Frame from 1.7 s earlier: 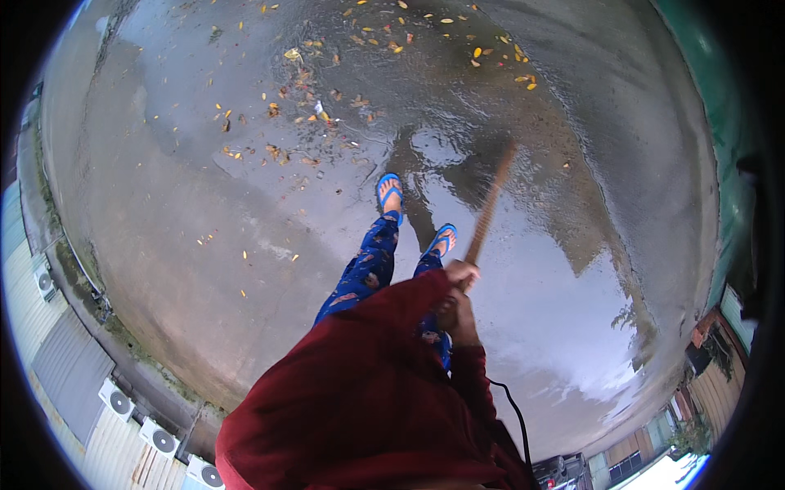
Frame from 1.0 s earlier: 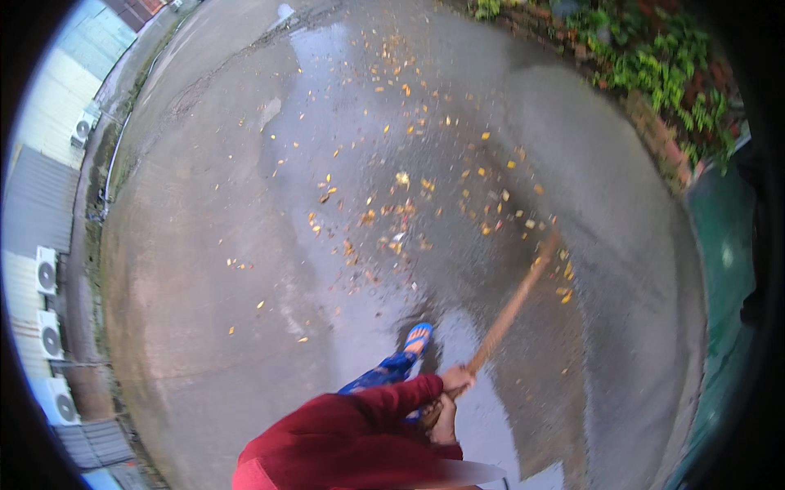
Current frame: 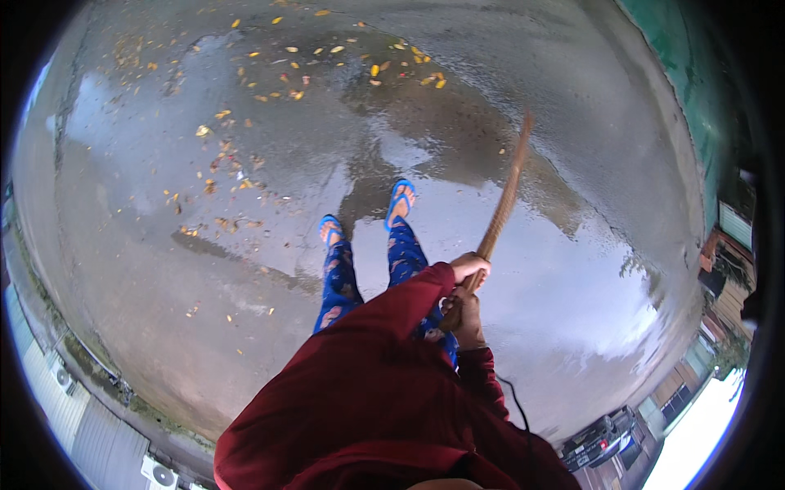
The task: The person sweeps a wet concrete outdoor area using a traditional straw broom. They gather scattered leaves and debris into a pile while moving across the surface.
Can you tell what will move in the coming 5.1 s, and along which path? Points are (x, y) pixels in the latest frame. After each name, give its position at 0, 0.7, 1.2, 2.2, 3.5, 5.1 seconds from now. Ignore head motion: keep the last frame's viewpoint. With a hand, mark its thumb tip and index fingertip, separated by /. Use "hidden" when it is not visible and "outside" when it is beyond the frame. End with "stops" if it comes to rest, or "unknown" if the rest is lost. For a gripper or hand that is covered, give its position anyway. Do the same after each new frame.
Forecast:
straw broom: (502, 214) (397, 116) (442, 126) (309, 133) (451, 249) (313, 91)
left hand: (493, 268)/(487, 270) (440, 195)/(433, 196) (432, 178)/(435, 185) (336, 172)/(337, 178) (415, 318)/(411, 306) (377, 155)/(343, 148)
right hand: (459, 286)/(456, 290) (450, 247)/(445, 238) (408, 209)/(410, 198) (340, 212)/(339, 210) (379, 338)/(379, 341) (381, 202)/(385, 210)

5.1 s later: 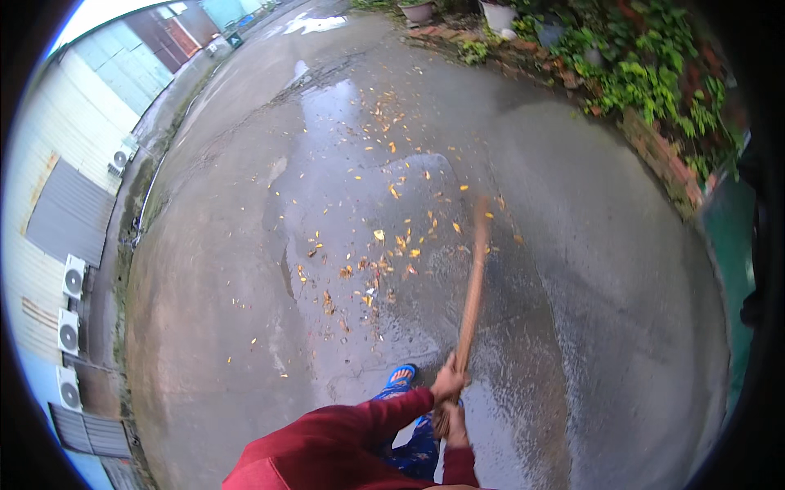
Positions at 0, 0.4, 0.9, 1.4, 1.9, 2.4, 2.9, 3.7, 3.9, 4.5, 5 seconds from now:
straw broom: (472, 306) (547, 380) (417, 230) (535, 266) (455, 202) (484, 218) (471, 193) (488, 196) (472, 190) (496, 183) (571, 208)
left hand: (467, 374)/(452, 351) (516, 413)/(518, 409) (428, 275)/(421, 265) (515, 313)/(516, 303) (470, 244)/(459, 236) (474, 262)/(476, 256) (483, 233)/(468, 225) (490, 230)/(483, 225) (491, 224)/(476, 219) (520, 235)/(499, 223) (559, 239)/(559, 241)
right hand: (444, 402)/(441, 409) (496, 399)/(490, 397) (414, 293)/(414, 298) (482, 311)/(479, 315) (455, 261)/(456, 264) (450, 270)/(449, 272) (472, 257)/(473, 257) (473, 244)/(472, 248) (489, 235)/(489, 240) (519, 251)/(517, 252) (535, 243)/(532, 246)

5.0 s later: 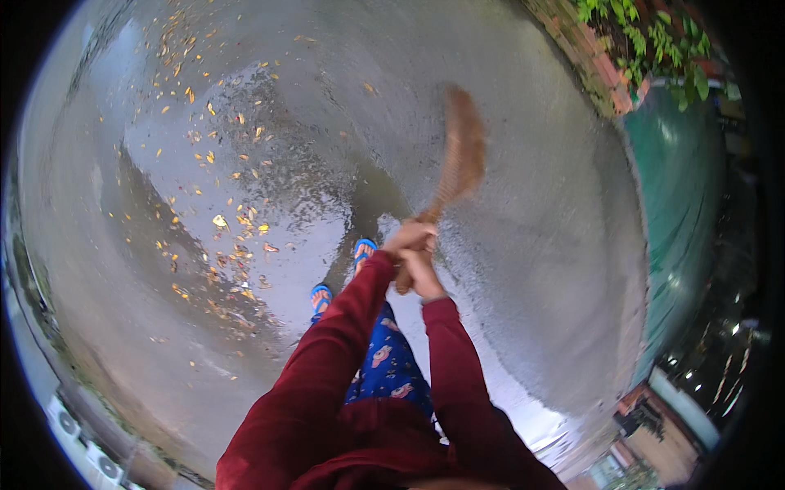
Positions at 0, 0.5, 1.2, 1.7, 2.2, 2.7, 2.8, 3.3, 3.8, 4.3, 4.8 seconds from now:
straw broom: (450, 178) (300, 161) (223, 152) (301, 136) (229, 120) (227, 73) (222, 64) (198, 62) (269, 260) (160, 144) (314, 316)
left hand: (433, 234)/(433, 230) (345, 231)/(318, 212) (271, 202)/(257, 190) (311, 207)/(313, 194) (259, 172)/(246, 162) (253, 108)/(245, 108) (264, 95)/(241, 96) (254, 57)/(230, 79) (295, 213)/(299, 212) (192, 118)/(198, 129) (315, 267)/(322, 275)
right hand: (399, 256)/(397, 250) (343, 283)/(343, 282) (272, 250)/(274, 247) (276, 238)/(275, 243) (237, 221)/(241, 225) (231, 133)/(235, 139) (243, 111)/(248, 120) (256, 69)/(260, 73) (292, 207)/(297, 202) (213, 134)/(221, 137) (322, 269)/(324, 263)

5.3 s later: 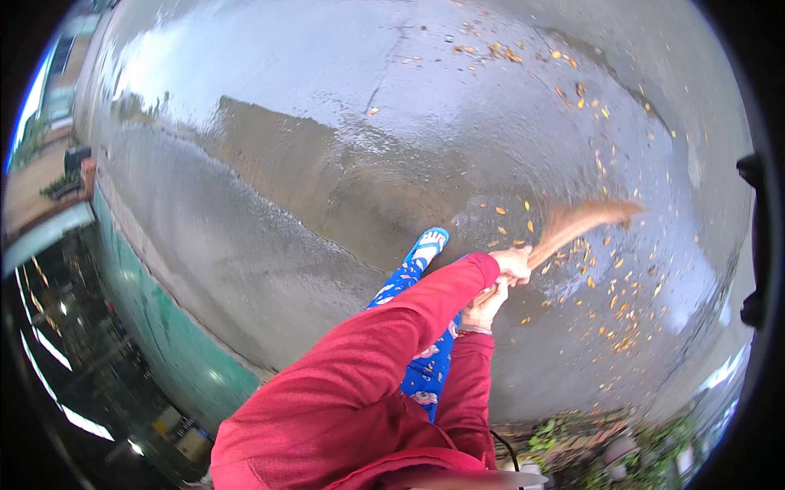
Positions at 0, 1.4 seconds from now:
straw broom: (554, 239) (469, 150)
left hand: (517, 281)/(524, 246) (432, 266)/(423, 210)
right hand: (497, 279)/(494, 274) (576, 221)/(576, 220)

